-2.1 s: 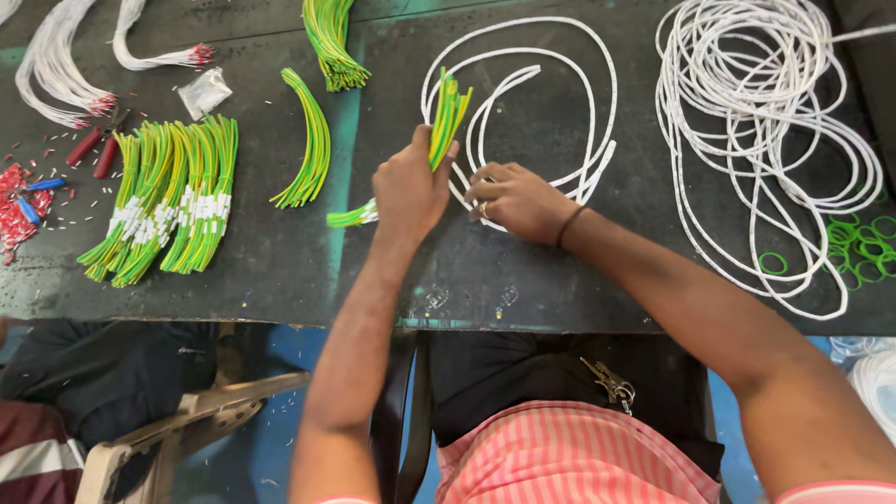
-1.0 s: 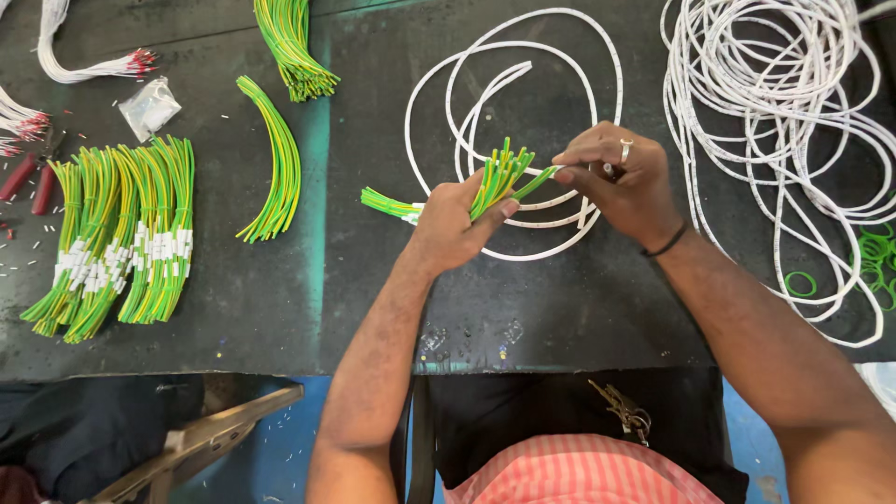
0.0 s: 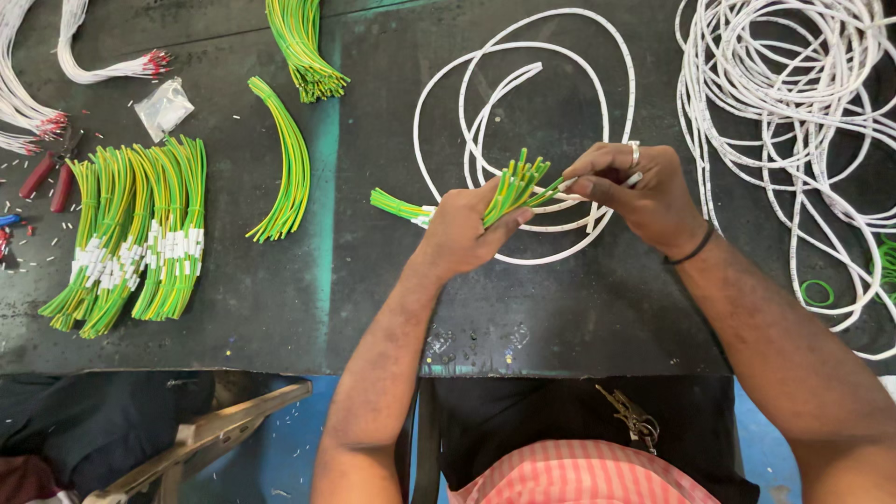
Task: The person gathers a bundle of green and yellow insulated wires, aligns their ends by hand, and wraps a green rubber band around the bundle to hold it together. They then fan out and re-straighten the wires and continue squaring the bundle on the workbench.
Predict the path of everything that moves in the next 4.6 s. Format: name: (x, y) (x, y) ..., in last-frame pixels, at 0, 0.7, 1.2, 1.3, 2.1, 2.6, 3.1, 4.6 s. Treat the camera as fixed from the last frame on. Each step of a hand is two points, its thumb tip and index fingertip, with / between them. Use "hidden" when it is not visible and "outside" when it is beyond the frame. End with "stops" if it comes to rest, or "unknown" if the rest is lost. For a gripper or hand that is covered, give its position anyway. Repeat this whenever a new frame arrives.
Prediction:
green and yellow wire bundle with white sleeves: (490, 214) (492, 214) (492, 214) (493, 216) (511, 215) (531, 205) (535, 205) (522, 216)
short coil of white marker tubing: (525, 137) (525, 137) (523, 138) (523, 140) (530, 142) (547, 139) (550, 140) (529, 144)
left hand: (527, 216)/(521, 190) (524, 203)/(519, 180) (524, 205)/(521, 176) (524, 206)/(520, 179) (543, 213)/(535, 190) (562, 205)/(545, 191) (568, 205)/(550, 188) (552, 215)/(527, 204)
right hand: (579, 186)/(571, 180) (624, 154)/(610, 133) (591, 168)/(590, 161) (581, 175)/(582, 163) (580, 185)/(572, 179) (609, 170)/(601, 163) (619, 170)/(613, 165) (602, 168)/(601, 153)

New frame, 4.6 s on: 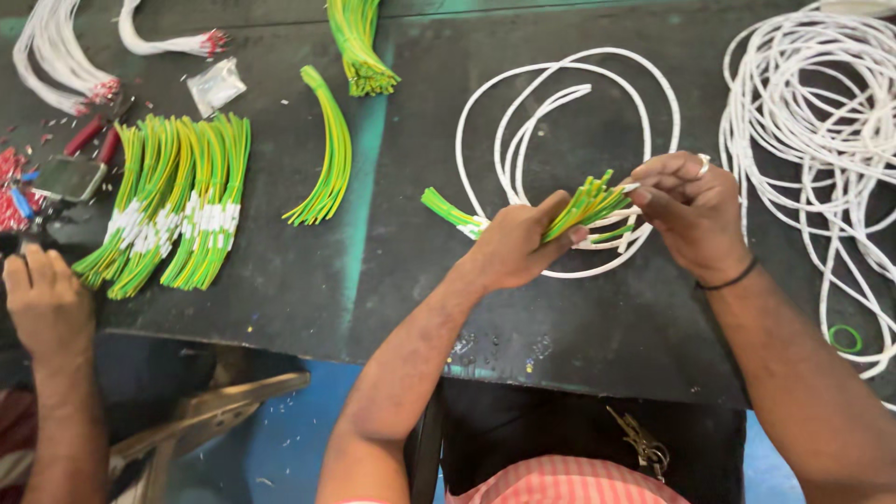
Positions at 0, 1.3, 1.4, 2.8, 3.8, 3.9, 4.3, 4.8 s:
green and yellow wire bundle with white sleeves: (552, 230) (580, 220) (578, 219) (540, 230) (560, 229) (550, 233) (569, 228) (585, 218)
short coil of white marker tubing: (567, 161) (592, 156) (591, 156) (563, 167) (564, 166) (561, 167) (574, 165) (589, 154)
left hand: (583, 233)/(558, 219) (611, 225)/(595, 200) (611, 223)/(594, 199) (575, 230)/(563, 214) (593, 233)/(580, 216) (587, 236)/(575, 221) (600, 232)/(595, 207) (617, 223)/(610, 196)
right hand: (638, 192)/(637, 178) (634, 220)/(633, 208) (634, 214)/(637, 211) (656, 179)/(642, 150) (644, 193)/(636, 185) (638, 191)/(632, 180) (652, 190)/(656, 193) (641, 184)/(634, 185)

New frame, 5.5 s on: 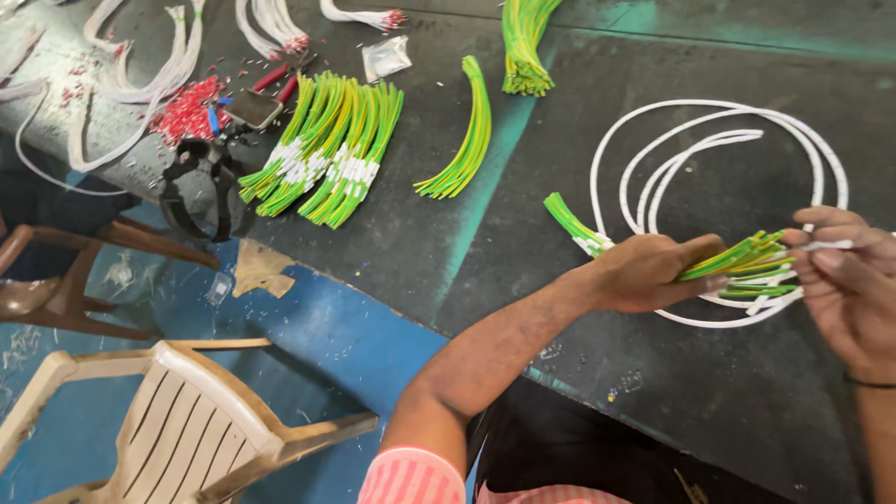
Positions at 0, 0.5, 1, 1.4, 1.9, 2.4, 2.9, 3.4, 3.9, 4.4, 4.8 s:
green and yellow wire bundle with white sleeves: (683, 273) (650, 269) (647, 270) (649, 277) (648, 273) (642, 270) stops
short coil of white marker tubing: (718, 210) (692, 209) stops
left hand: (724, 285)/(718, 262) (687, 281)/(682, 260) (681, 281)/(670, 266) (684, 287)/(668, 272) (686, 278)/(670, 264) (687, 278)/(670, 269) (688, 278)/(683, 264) (686, 281)/(664, 270) (682, 272)/(660, 261) (683, 272)/(672, 260) (684, 277)/(682, 262)
right hand: (823, 249)/(823, 240) (760, 257)/(770, 251) (760, 265)/(763, 253) (732, 278)/(740, 266) (792, 259)/(759, 234) (770, 246)/(769, 240) (751, 258)/(761, 242) (730, 262)/(738, 257) (786, 238)/(756, 222) (753, 250)/(750, 243) (748, 253)/(756, 235)

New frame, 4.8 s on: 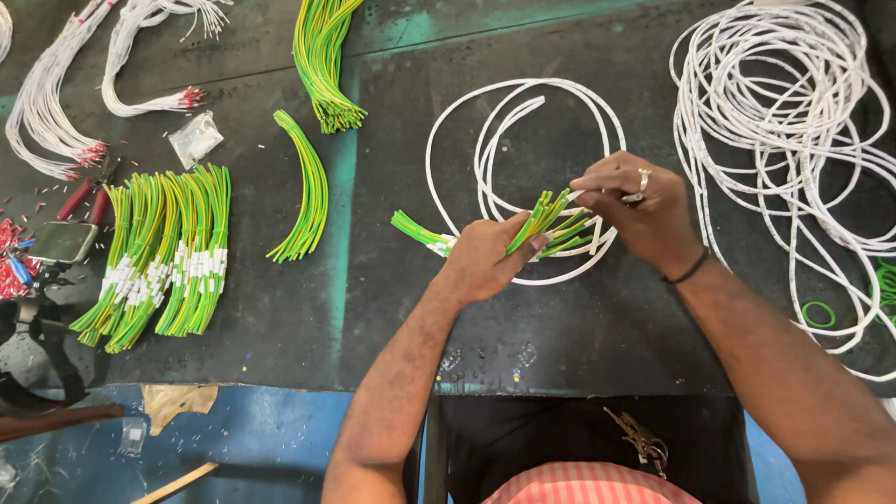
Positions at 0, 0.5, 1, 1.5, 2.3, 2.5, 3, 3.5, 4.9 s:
right hand: (579, 201)/(578, 183) (582, 209)/(558, 228) (611, 174)/(596, 155) (580, 201)/(583, 189) (590, 205)/(589, 202) (586, 212)/(583, 201) (560, 232)/(557, 236) (596, 195)/(585, 171) (569, 229)/(553, 231)

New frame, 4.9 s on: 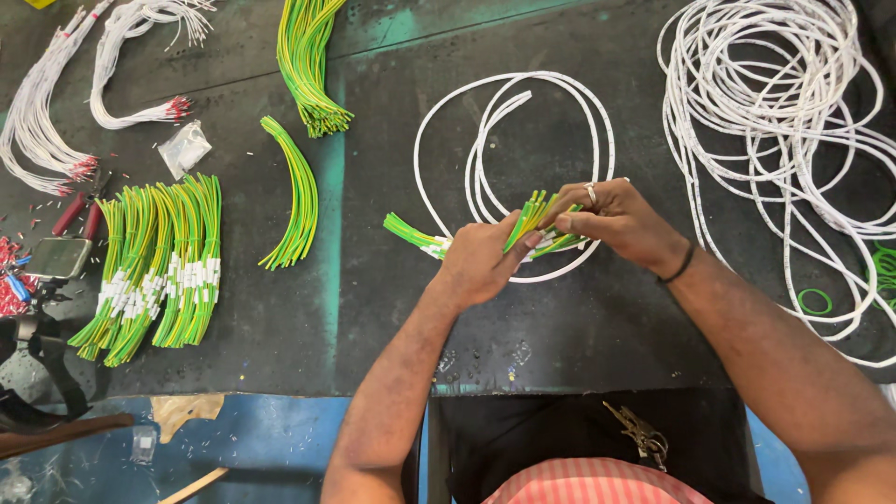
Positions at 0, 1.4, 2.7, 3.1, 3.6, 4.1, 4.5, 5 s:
right hand: (561, 223)/(546, 227) (573, 204)/(564, 190) (594, 179)/(574, 148) (580, 191)/(576, 180) (575, 196)/(576, 182) (569, 216)/(563, 207) (611, 176)/(587, 160) (582, 185)/(581, 179)

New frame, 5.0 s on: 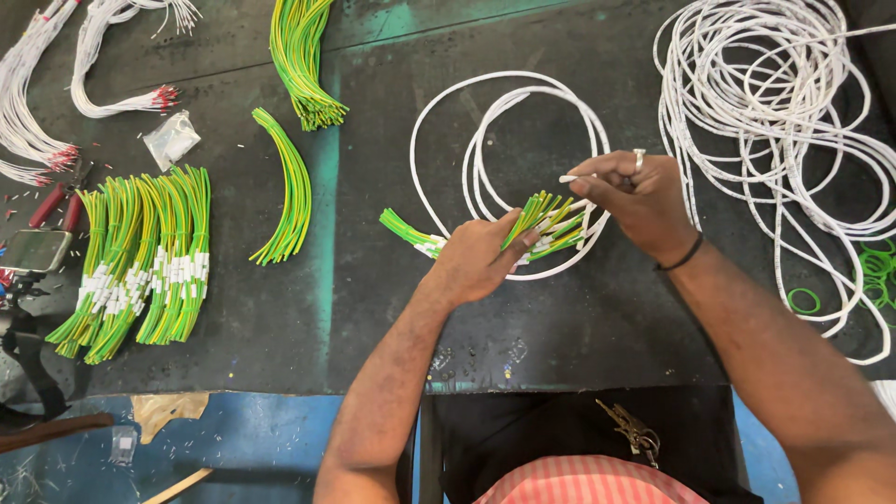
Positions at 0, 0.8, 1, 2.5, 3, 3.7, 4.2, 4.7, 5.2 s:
right hand: (579, 185)/(577, 178) (577, 201)/(573, 191) (574, 207)/(571, 214) (575, 196)/(567, 190) (576, 211)/(575, 200) (603, 192)/(578, 180) (591, 184)/(584, 164) (570, 200)/(564, 194) (562, 220)/(559, 217)

